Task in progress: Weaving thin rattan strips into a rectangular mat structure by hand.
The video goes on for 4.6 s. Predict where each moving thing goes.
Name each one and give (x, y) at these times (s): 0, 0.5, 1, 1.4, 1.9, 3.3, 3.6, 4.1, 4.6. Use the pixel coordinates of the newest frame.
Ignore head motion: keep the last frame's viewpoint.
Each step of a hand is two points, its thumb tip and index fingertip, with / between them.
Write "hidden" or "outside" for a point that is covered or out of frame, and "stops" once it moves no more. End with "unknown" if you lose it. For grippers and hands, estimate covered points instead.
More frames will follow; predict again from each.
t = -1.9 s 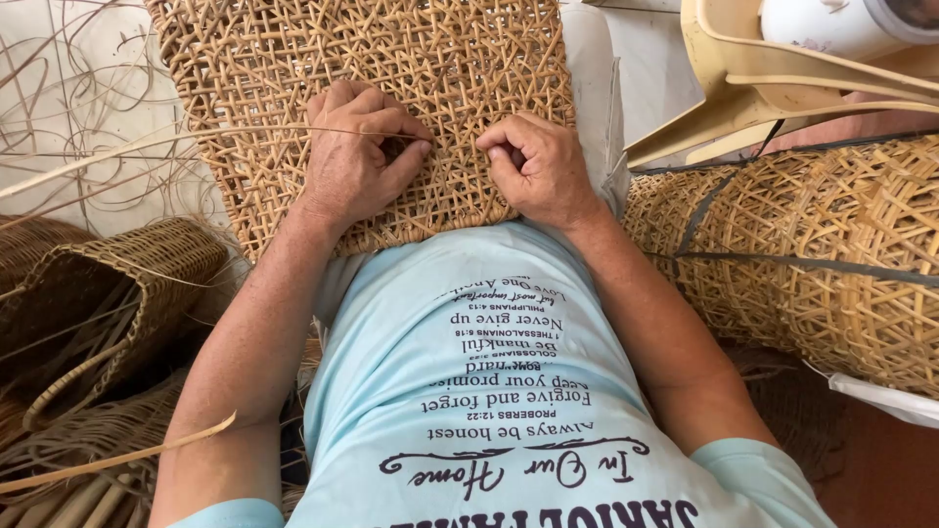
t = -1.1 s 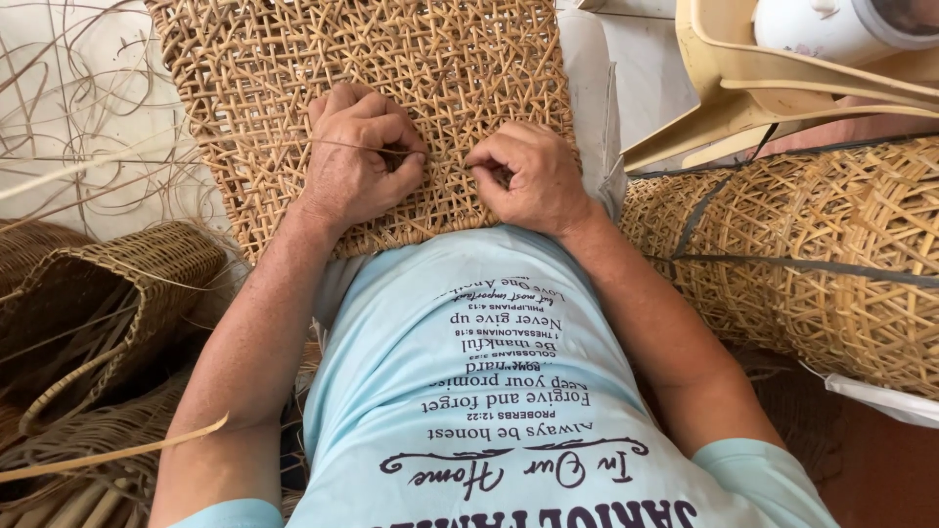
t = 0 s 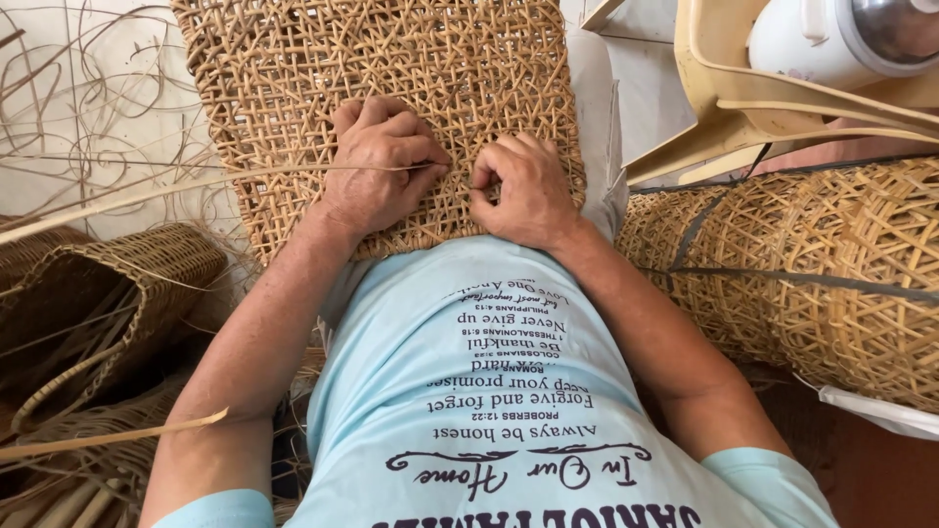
long thin rattan strip: (103, 205) (100, 194) (102, 155) (104, 159) (105, 149) (111, 178) (114, 179) (116, 157) (111, 122)
left hand: (447, 171)/(443, 163) (450, 175)/(448, 164) (444, 171)/(435, 166) (438, 161)/(428, 161) (436, 161)/(426, 161) (430, 143)/(418, 141) (429, 142)/(416, 142) (413, 131)/(402, 139) (407, 125)/(394, 132)
right hand: (481, 188)/(486, 187) (476, 188)/(484, 185) (488, 183)/(494, 185) (491, 170)/(499, 180) (476, 170)/(492, 180) (492, 152)/(482, 167) (489, 161)/(482, 173) (470, 186)/(486, 186) (484, 183)/(486, 181)

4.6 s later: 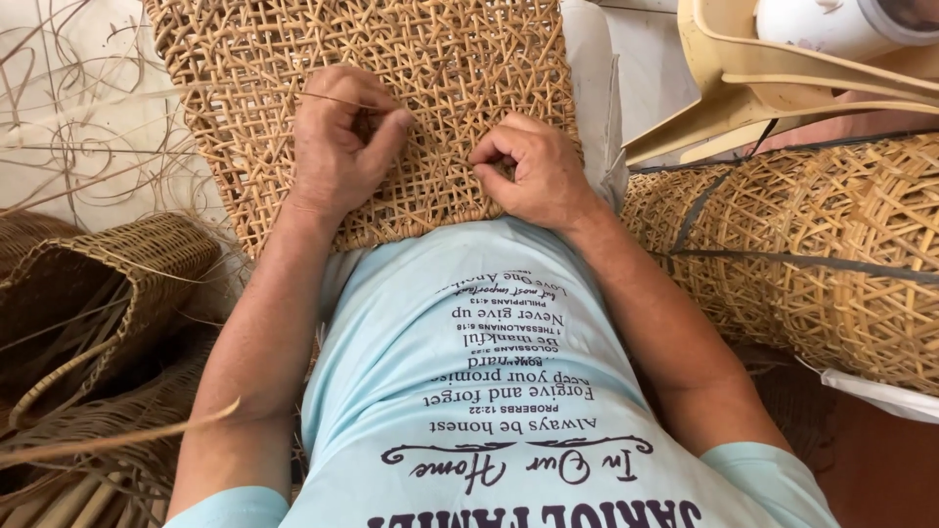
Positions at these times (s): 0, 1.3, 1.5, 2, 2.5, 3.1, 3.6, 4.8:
long thin rattan strip: (88, 110) (110, 238) (95, 174) (100, 187) (99, 198) (85, 188) (80, 164) (62, 160)
left hand: (400, 109)/(387, 117) (437, 146)/(415, 139) (434, 144)/(414, 141) (435, 141)/(415, 137) (435, 141)/(417, 135) (436, 144)/(416, 136) (430, 145)/(413, 141) (437, 157)/(426, 150)
right hand: (481, 170)/(483, 167) (526, 178)/(516, 174) (527, 179)/(517, 173) (528, 177)/(519, 171) (529, 176)/(520, 170) (473, 157)/(470, 163) (462, 157)/(458, 155) (474, 165)/(475, 164)

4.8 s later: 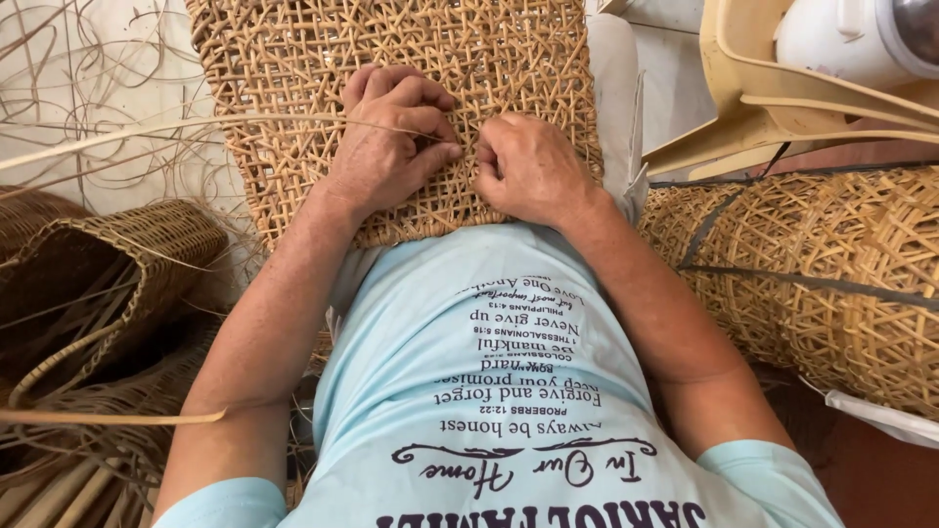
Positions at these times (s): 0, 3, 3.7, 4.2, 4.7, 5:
woven rattan mat: (403, 82) (397, 81) (402, 51) stops
long thin rattan strip: (95, 141) (189, 15) (453, 112) (694, 201) (690, 251) (740, 256)
left hand: (460, 156)/(450, 149) outside unknown
right hand: (495, 166)/(496, 165) (517, 122)/(501, 119) outside (539, 58)/(516, 50) (532, 98)/(544, 73) (572, 102)/(579, 72)

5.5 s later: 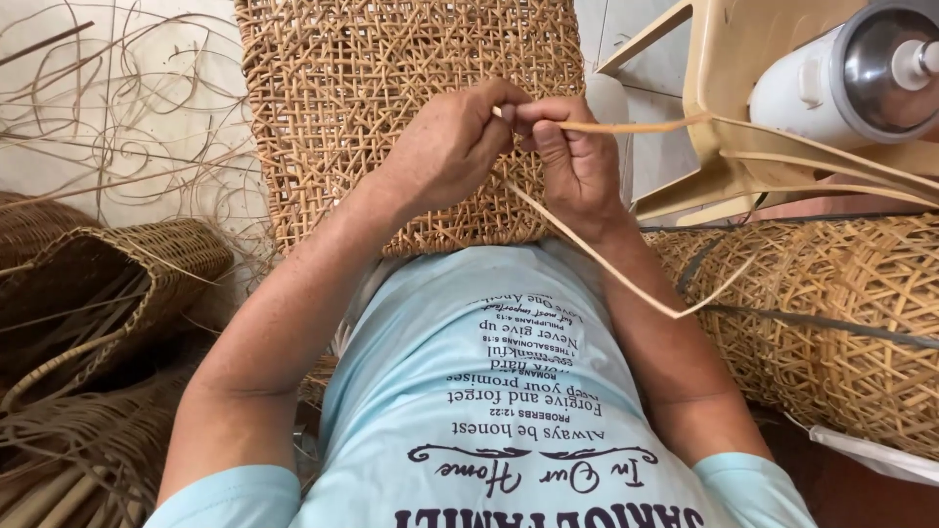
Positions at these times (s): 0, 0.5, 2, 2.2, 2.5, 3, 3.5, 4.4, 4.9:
woven rattan mat: (411, 91) (411, 91) (409, 103) (413, 109) (419, 105) (426, 105) (424, 108) (440, 108) (438, 112)
long thin rattan strip: (778, 135) (839, 170) (662, 207) (671, 347) (642, 378) (637, 376) (639, 357) (467, 177) (250, 55)
left hand: (510, 114)/(520, 121) (496, 124)/(509, 112) (480, 256)/(515, 240) (450, 239)/(475, 237) (443, 184)/(444, 171) (444, 179)/(438, 172) (446, 162)/(435, 167) (241, 2)/outside (394, 126)/(389, 120)
right hand: (538, 126)/(520, 120) (541, 137)/(527, 133) (476, 167)/(471, 177) (469, 193)/(462, 187) (467, 208)/(462, 207) (471, 209)/(474, 217) (470, 208)/(467, 211) (483, 202)/(467, 174) (495, 195)/(466, 172)

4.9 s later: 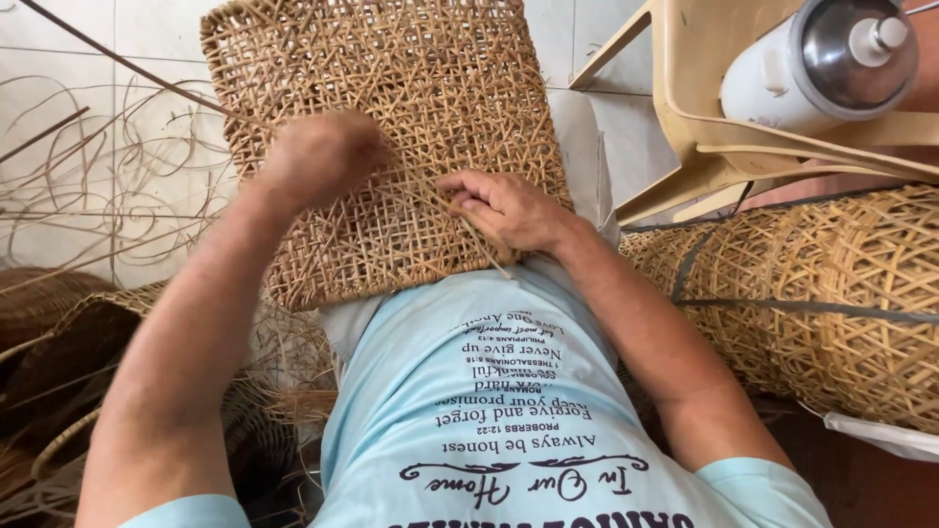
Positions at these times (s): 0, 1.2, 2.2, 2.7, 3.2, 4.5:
woven rattan mat: (392, 138) (392, 136) (386, 139) (415, 129) (426, 144) (428, 135)
long thin rattan strip: (220, 109) (146, 131) (319, 65) (319, 65) (319, 65) (394, 59)
left hand: (370, 153)/(365, 148) (398, 170)/(385, 171) (255, 145)/(182, 106) (290, 176)/(298, 178) (334, 192)/(315, 210) (239, 24)/(215, 27)
right hand: (471, 206)/(441, 188) (447, 210)/(449, 208) (538, 188)/(542, 154) (546, 180)/(579, 134) (536, 179)/(540, 137) (512, 164)/(500, 168)

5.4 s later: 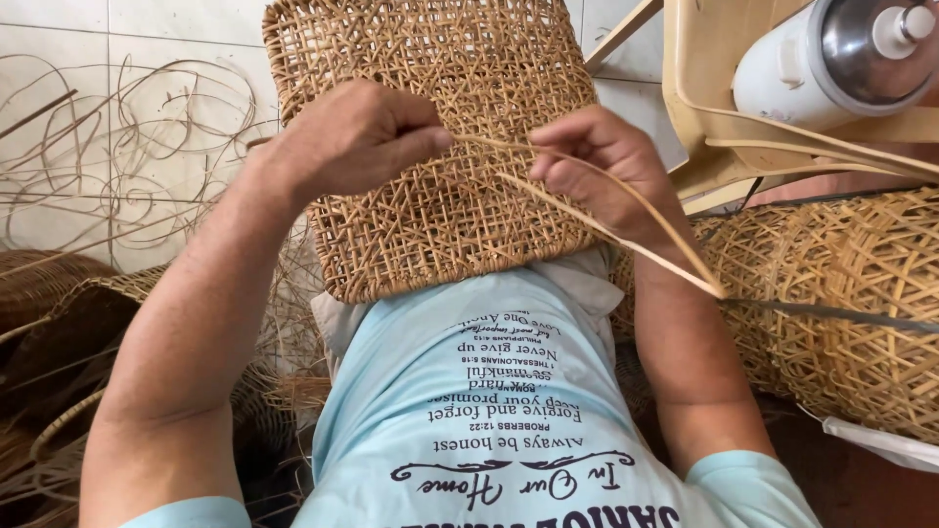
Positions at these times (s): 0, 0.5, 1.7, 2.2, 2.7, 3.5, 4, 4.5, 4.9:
long thin rattan strip: (690, 252) (606, 283) (722, 148) (621, 286) (622, 250) (616, 148) (581, 88) (607, 101) (565, 86)
left hand: (444, 137)/(414, 158) (439, 130)/(422, 156) (456, 211)/(490, 156) (500, 262)/(532, 239) (496, 269)/(531, 249) (498, 271)/(531, 245) (506, 267)/(528, 236) (442, 145)/(458, 139) (505, 266)/(524, 225)
right hand: (555, 170)/(538, 151) (576, 128)/(567, 115) (601, 143)/(591, 128) (579, 160)/(560, 155) (579, 158)/(561, 154) (566, 156)/(554, 151) (555, 147)/(547, 138) (561, 139)/(548, 134) (551, 136)/(541, 136)

